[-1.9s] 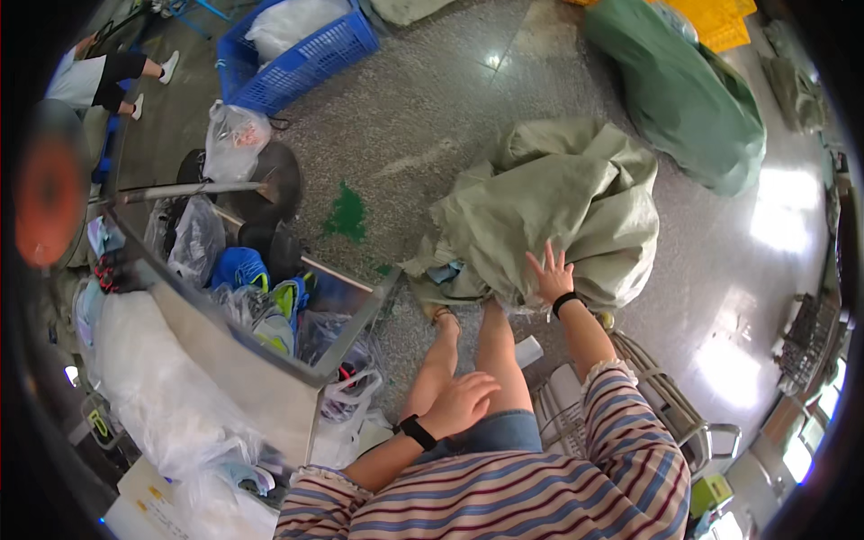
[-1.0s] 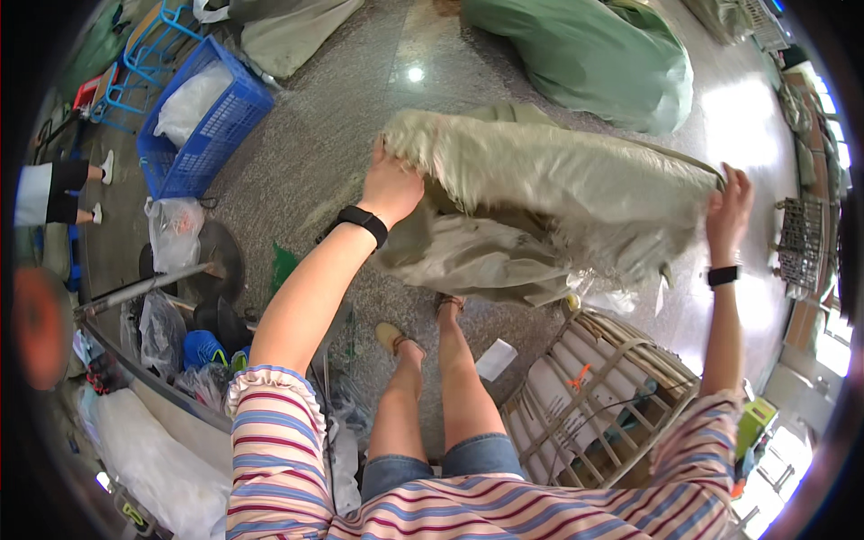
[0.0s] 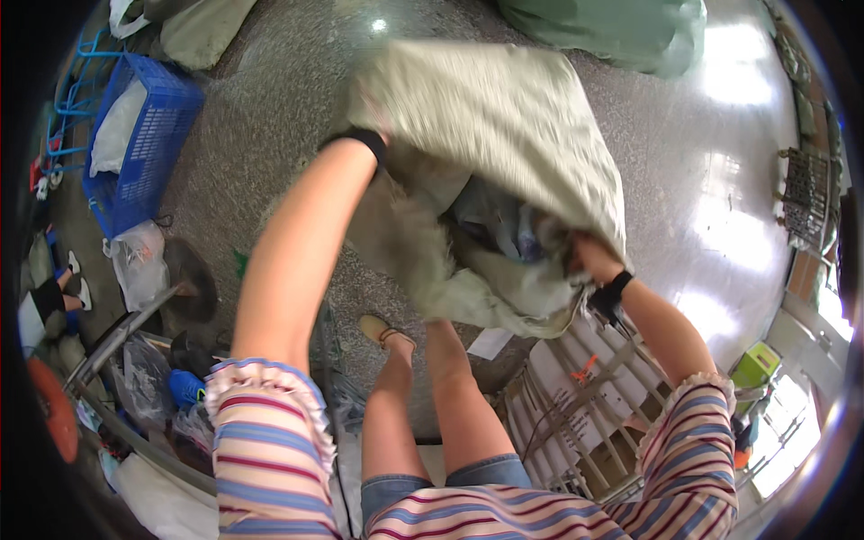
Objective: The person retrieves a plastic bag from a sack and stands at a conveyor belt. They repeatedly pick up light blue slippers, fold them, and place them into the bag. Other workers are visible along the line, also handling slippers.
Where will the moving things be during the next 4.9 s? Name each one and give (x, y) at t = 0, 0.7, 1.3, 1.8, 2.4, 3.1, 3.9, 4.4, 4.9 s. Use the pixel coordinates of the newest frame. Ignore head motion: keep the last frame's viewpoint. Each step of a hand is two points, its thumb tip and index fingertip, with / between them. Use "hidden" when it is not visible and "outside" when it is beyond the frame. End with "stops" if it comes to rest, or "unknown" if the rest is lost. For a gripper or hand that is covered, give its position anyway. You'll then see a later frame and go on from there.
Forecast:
olive woven sack: (486, 182) (494, 169) (520, 170) (482, 232) hidden hidden hidden hidden hidden
large clear plastic bag of shoe uppers: hidden hidden hidden (434, 346) outside hidden outside outside outside
smaller clear plastic bag of shoe uppers: hidden hidden hidden (611, 298) (523, 535) hidden hidden hidden hidden
left hand: (410, 146)/(408, 117) (423, 138)/(414, 115) (501, 243)/(486, 237) (422, 347)/(429, 342) outside unknown
right hand: (575, 240)/(568, 245) (491, 237)/(511, 207) (651, 225)/(648, 209) (639, 251)/(624, 232) unknown

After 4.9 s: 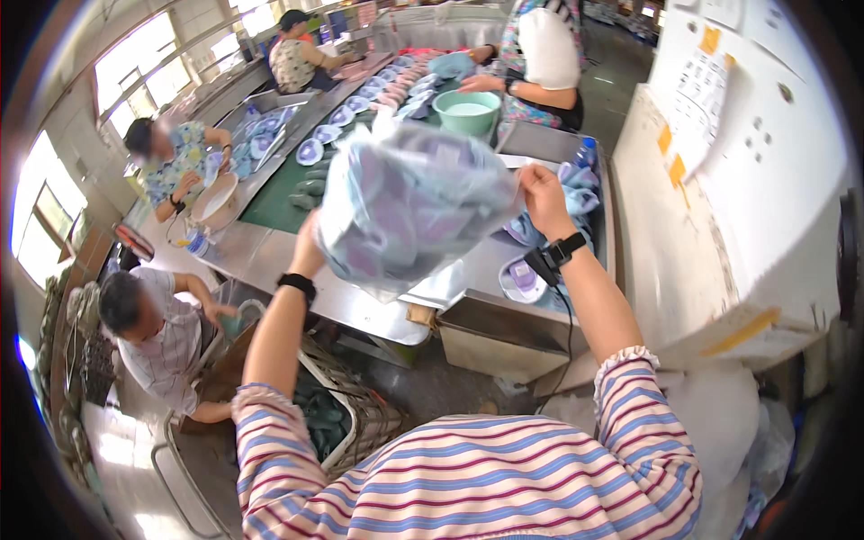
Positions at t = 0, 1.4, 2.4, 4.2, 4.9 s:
large clear plastic bag of shoe uppers: (412, 205) (425, 228) (422, 233) (436, 254) (427, 244)
left hand: (333, 227)/(336, 212) (416, 219)/(413, 219) (357, 220)/(362, 216) (381, 330)/(385, 329) (390, 241)/(388, 234)
right hand: (526, 174)/(524, 181) (455, 138)/(459, 149) (489, 181)/(488, 180) (513, 259)/(507, 253) (466, 183)/(477, 170)

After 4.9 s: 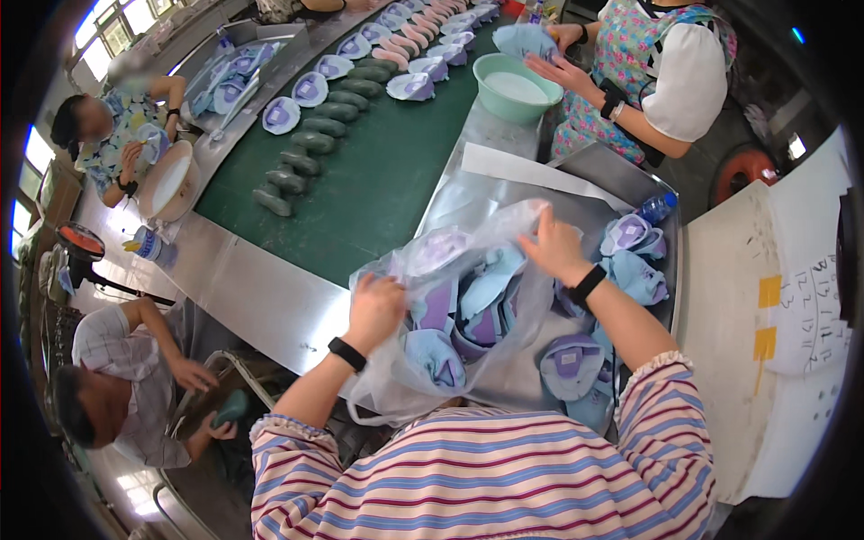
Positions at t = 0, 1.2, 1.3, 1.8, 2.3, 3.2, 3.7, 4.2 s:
large clear plastic bag of shoe uppers: (452, 310) (444, 303) (451, 305) (452, 323) (438, 328) stops
stack of light blue shoe uppers: hidden (444, 254) (444, 254) (444, 254) (442, 259) (421, 207) (387, 235) (389, 214)
light blue and purple shoe upper: hidden hidden hidden hidden hidden hidden (529, 267) (454, 298)
left hand: (404, 308)/(400, 295) (393, 381)/(398, 364) (386, 384)/(391, 374) (425, 319)/(416, 290) (400, 302)/(424, 271) (385, 218)/(391, 210) (327, 240)/(348, 229) (333, 234)/(349, 213)
right hand: (522, 236)/(541, 217) (540, 339)/(533, 326) (546, 351)/(539, 345) (516, 322)/(514, 301) (533, 303)/(533, 289) (501, 297)/(514, 247) (537, 281)/(504, 239) (487, 312)/(500, 309)

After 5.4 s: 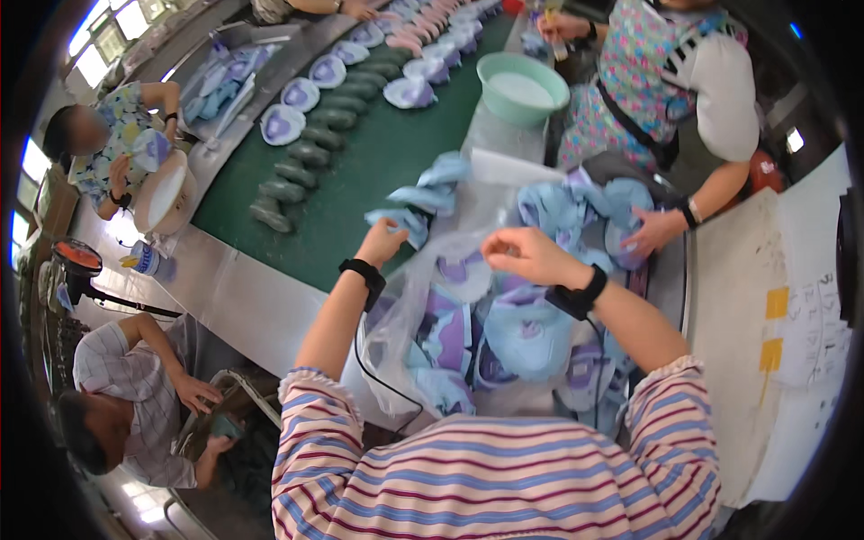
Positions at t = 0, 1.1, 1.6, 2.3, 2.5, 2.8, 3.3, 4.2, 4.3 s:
stack of light blue shoe uppers: (402, 223) (398, 249) hidden hidden hidden hidden hidden hidden hidden
stack of light blue shoe uppers: hidden (479, 257) (396, 231) (384, 194) (412, 214) (417, 207) stops
light blue and purple shoe upper: hidden hidden (475, 358) (559, 298) (530, 294) (508, 308) (534, 334) stops
light blue and purple shoe upper: hidden hidden hidden hidden hidden (541, 300) (241, 215) (316, 211) (316, 211)
left hand: (408, 228)/(397, 225) (432, 288)/(455, 255) (342, 228)/(361, 225) (341, 181)/(343, 180) (386, 219)/(369, 214) (468, 303)/(479, 262) (246, 219)/(240, 211) (469, 328)/(477, 293) (466, 319)/(473, 288)
right hand: (493, 264)/(487, 254) (515, 305)/(541, 232) (528, 354)/(529, 349) (586, 290)/(584, 246) (563, 291)/(563, 259) (516, 287)/(514, 257) (531, 373)/(523, 348) (570, 339)/(581, 332) (566, 338)/(578, 329)

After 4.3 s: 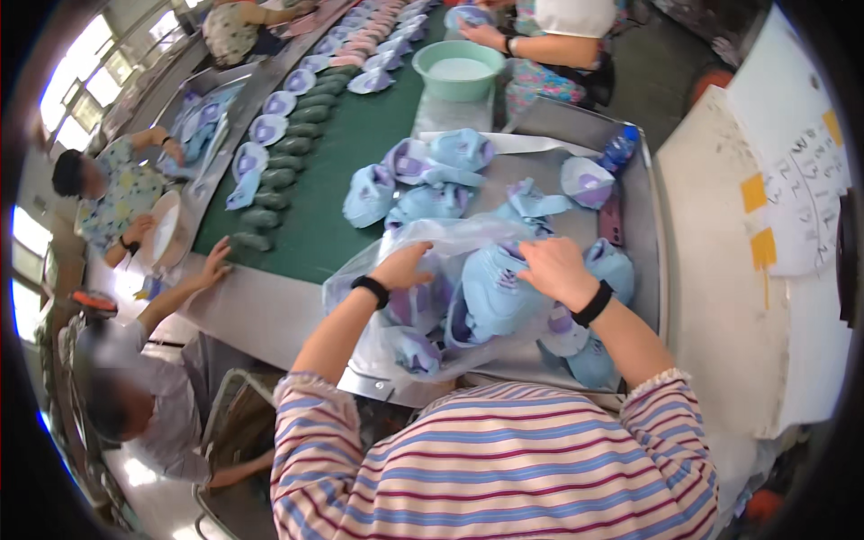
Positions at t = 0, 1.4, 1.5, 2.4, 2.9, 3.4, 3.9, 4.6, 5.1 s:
large clear plastic bag of shoe uppers: (425, 297) (432, 300) (432, 300) (432, 300) (432, 300) (427, 298) (438, 302) (437, 337) (437, 337)
light blue and purple shoe upper: (499, 286) (660, 243) (642, 244) (607, 276) stops
light blue and purple shoe upper: hidden (503, 258) (491, 243) (451, 217) (371, 177) hidden hidden hidden hidden
light blue and purple shoe upper: hidden hidden hidden (460, 307) (549, 330) (557, 267) (557, 264) (570, 270) (586, 315)
left hand: (430, 278)/(432, 250) (490, 305)/(486, 266) (469, 284)/(474, 257) (430, 199)/(437, 190) (339, 177)/(341, 169) (472, 314)/(478, 307) (472, 331)/(496, 305) (489, 305)/(490, 287) (439, 234)/(445, 238)
right hand: (522, 274)/(532, 263) (632, 247)/(625, 243) (635, 243)/(619, 236) (484, 288)/(483, 281) (572, 312)/(574, 311) (596, 262)/(584, 260) (596, 256)/(586, 254) (606, 255)/(597, 250) (629, 282)/(594, 265)

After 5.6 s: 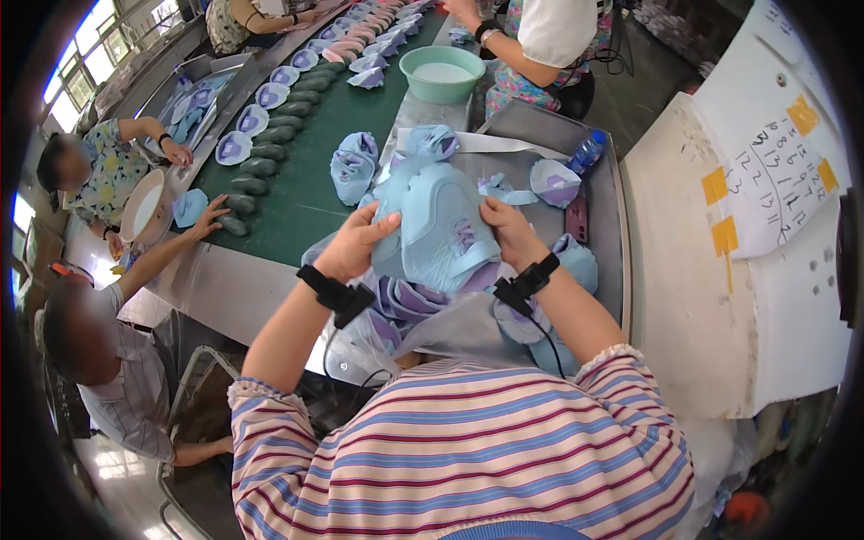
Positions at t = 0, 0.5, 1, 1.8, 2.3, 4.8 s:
large clear plastic bag of shoe uppers: (405, 310) (405, 310) (405, 310) (406, 264) (400, 273) (359, 259)
light blue and purple shoe upper: (450, 229) (457, 230) (564, 257) hidden hidden hidden
light blue and purple shoe upper: (398, 223) (396, 219) (395, 174) (350, 200) (191, 191) (191, 191)
left hand: (385, 205)/(403, 194) (379, 201)/(388, 192) (369, 146)/(372, 148) (328, 223)/(328, 211) (260, 190)/(267, 183) (239, 173)/(239, 174)
right hand: (483, 205)/(469, 201) (502, 218)/(482, 210) (571, 247)/(553, 233) (449, 258)/(448, 251) (457, 295)/(451, 286) (406, 213)/(403, 195)

